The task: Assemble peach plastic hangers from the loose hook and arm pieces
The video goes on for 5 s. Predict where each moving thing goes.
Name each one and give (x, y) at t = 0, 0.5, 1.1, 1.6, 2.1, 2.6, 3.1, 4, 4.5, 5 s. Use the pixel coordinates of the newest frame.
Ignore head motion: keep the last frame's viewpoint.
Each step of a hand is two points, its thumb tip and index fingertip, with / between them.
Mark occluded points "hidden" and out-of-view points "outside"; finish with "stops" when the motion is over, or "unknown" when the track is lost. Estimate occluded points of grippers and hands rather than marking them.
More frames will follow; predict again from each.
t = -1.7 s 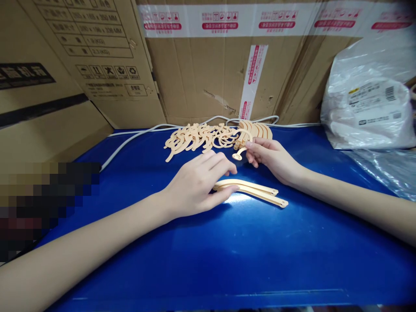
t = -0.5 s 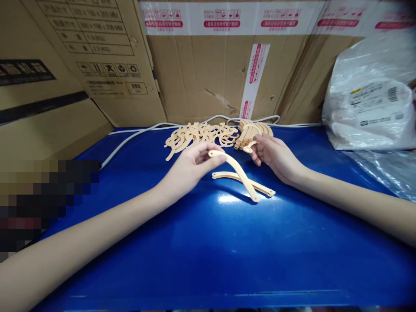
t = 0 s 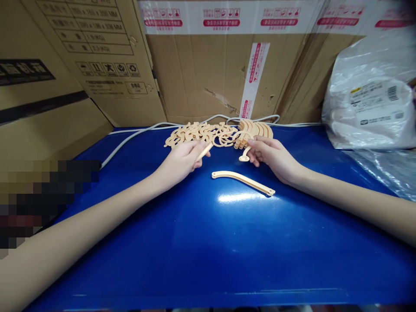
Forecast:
peach plastic hanger hook: (248, 148) (250, 142) (249, 143) (243, 147) (244, 148) (243, 149) (240, 151) (242, 154) (241, 159) (241, 159)
curved peach hanger arm: (203, 153) (209, 171) (212, 162) (220, 163) (219, 163) (221, 163) (223, 167) stops
left hand: (210, 142)/(210, 158) (232, 186)/(217, 175) (220, 161)/(215, 165) (223, 169)/(234, 158) (222, 170)/(230, 164) (222, 169)/(230, 165) (224, 173)/(231, 166) stops
right hand: (247, 142)/(251, 152) (246, 145)/(248, 148) (246, 150)/(243, 132) (248, 148)/(238, 143) (246, 151)/(243, 149) (244, 152)/(240, 149) (242, 155)/(238, 151) (243, 157)/(239, 155) (242, 162)/(239, 160) (242, 163)/(238, 162)

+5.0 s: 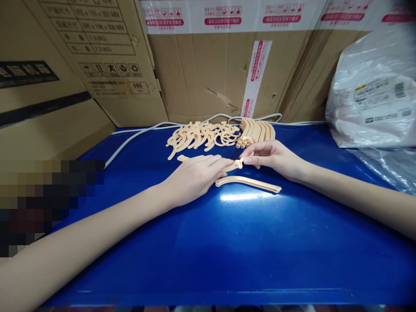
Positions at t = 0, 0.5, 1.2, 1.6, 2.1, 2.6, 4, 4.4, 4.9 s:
peach plastic hanger hook: (242, 158) (241, 155) (242, 153) (247, 148) (230, 140) (215, 145) (220, 146) (227, 148) (232, 153)
curved peach hanger arm: (226, 168) (225, 166) (225, 167) (226, 169) (213, 169) (197, 178) (198, 181) (202, 183) (203, 186)
curved peach hanger arm: (248, 181) (248, 181) (248, 181) (248, 181) (248, 181) (234, 174) (238, 169) (237, 170) (239, 173)
left hand: (226, 174)/(232, 165) (225, 171)/(231, 162) (222, 172)/(228, 166) (222, 173)/(229, 166) (231, 166)/(229, 164) (220, 157)/(221, 163) (223, 161)/(224, 159) (225, 165)/(230, 159) (228, 172)/(233, 170)
right hand: (244, 162)/(240, 161) (241, 160)/(239, 159) (240, 161)/(239, 161) (240, 164)/(239, 165) (245, 168)/(234, 157) (237, 176)/(234, 173) stops

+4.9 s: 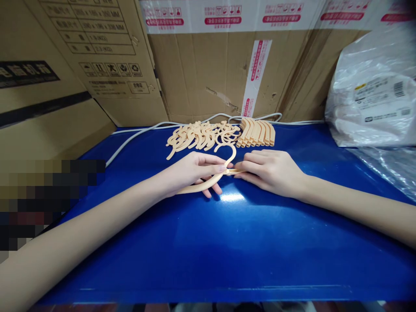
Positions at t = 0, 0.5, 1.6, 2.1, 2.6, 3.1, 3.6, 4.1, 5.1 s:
peach plastic hanger hook: (232, 152) (233, 150) (233, 147) (236, 147) (237, 148) (236, 150) (233, 148) (238, 144) (237, 154)
curved peach hanger arm: (203, 185) (204, 186) (203, 185) (197, 177) (192, 172) (191, 173) (192, 172) (235, 183) (237, 187)
curved peach hanger arm: (239, 172) (238, 176) (238, 175) (243, 171) (247, 159) (242, 145) (240, 143) (241, 135) (234, 148)
left hand: (229, 170)/(233, 169) (229, 172)/(229, 172) (230, 167)/(229, 171) (225, 169)/(220, 177) (224, 174)/(216, 174) (225, 174)/(214, 174) (226, 177)/(218, 175) (230, 191)/(224, 187) (215, 163)/(212, 153)
right hand: (237, 175)/(237, 171) (238, 181)/(236, 174) (239, 179)/(239, 177) (236, 175)/(241, 174) (234, 172)/(240, 158) (241, 166)/(241, 161) (239, 166)/(234, 162) (246, 153)/(245, 150) (245, 159)/(241, 158)

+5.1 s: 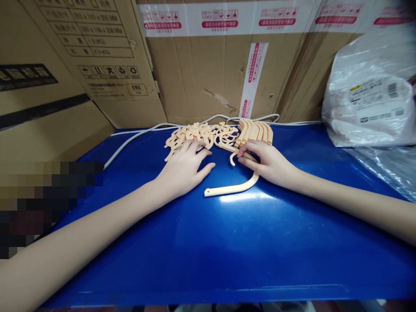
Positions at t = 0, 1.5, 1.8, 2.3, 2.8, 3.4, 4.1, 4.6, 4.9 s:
peach plastic hanger hook: (235, 155) (232, 157) (232, 158) (229, 163) (230, 157) (248, 140) (266, 142) (273, 132) (273, 129)
curved peach hanger arm: (235, 188) (234, 189) (234, 189) (230, 190) (228, 178) (229, 175) (229, 176) (225, 177) (226, 174)
curved peach hanger arm: (232, 149) (231, 151) (230, 152) (227, 157) (228, 154) (254, 137) (283, 147) (297, 167) (297, 173)
notched peach hanger end piece: hidden hidden hidden hidden hidden hidden hidden (193, 138) (212, 137)
left hand: (213, 164)/(210, 154) (213, 164)/(209, 149) (213, 164)/(209, 149) (213, 164)/(209, 149) (213, 164)/(209, 150) (194, 149)/(190, 147) (199, 153)/(195, 155) (191, 134)/(191, 141) (189, 130)/(192, 140)
right hand: (243, 160)/(239, 159) (239, 161)/(238, 162) (239, 163)/(237, 164) (235, 189)/(232, 179) (236, 185)/(235, 182) (238, 184)/(237, 179) (235, 186)/(235, 179) (234, 183)/(229, 172) (235, 178)/(228, 171)

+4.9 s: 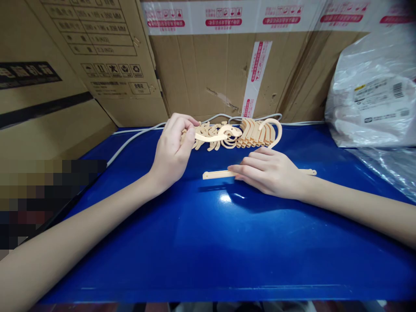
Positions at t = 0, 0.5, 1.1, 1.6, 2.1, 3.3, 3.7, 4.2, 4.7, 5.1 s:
peach plastic hanger hook: (278, 128) (271, 132) (270, 138) (273, 143) (281, 132) (279, 134) (279, 132) stops
curved peach hanger arm: (229, 173) (229, 171) (231, 169) (237, 161) stops
notched peach hanger end piece: (216, 136) (212, 185) (211, 185) (215, 189) (221, 172) (211, 160) stops
left hand: (192, 129)/(195, 139) (212, 147)/(212, 159) (218, 167)/(213, 164) (228, 206)/(228, 194) (226, 172)/(219, 173) (214, 162)/(206, 162) (218, 163)/(209, 165) (218, 165)/(208, 167) (218, 168)/(206, 165) (218, 169)/(207, 166)
right hand: (238, 178)/(231, 170) (236, 175)/(232, 169) (240, 173)/(237, 171) (238, 167)/(237, 165) (239, 166)/(234, 161) stops

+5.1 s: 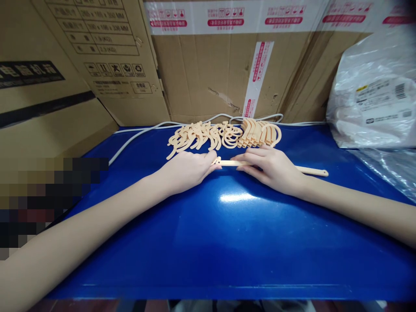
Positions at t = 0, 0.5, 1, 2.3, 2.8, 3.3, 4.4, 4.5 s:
peach plastic hanger hook: (278, 131) (277, 130) (270, 145) (281, 128) (278, 130) (276, 129) (271, 140) (271, 140)
curved peach hanger arm: (304, 171) (299, 164) stops

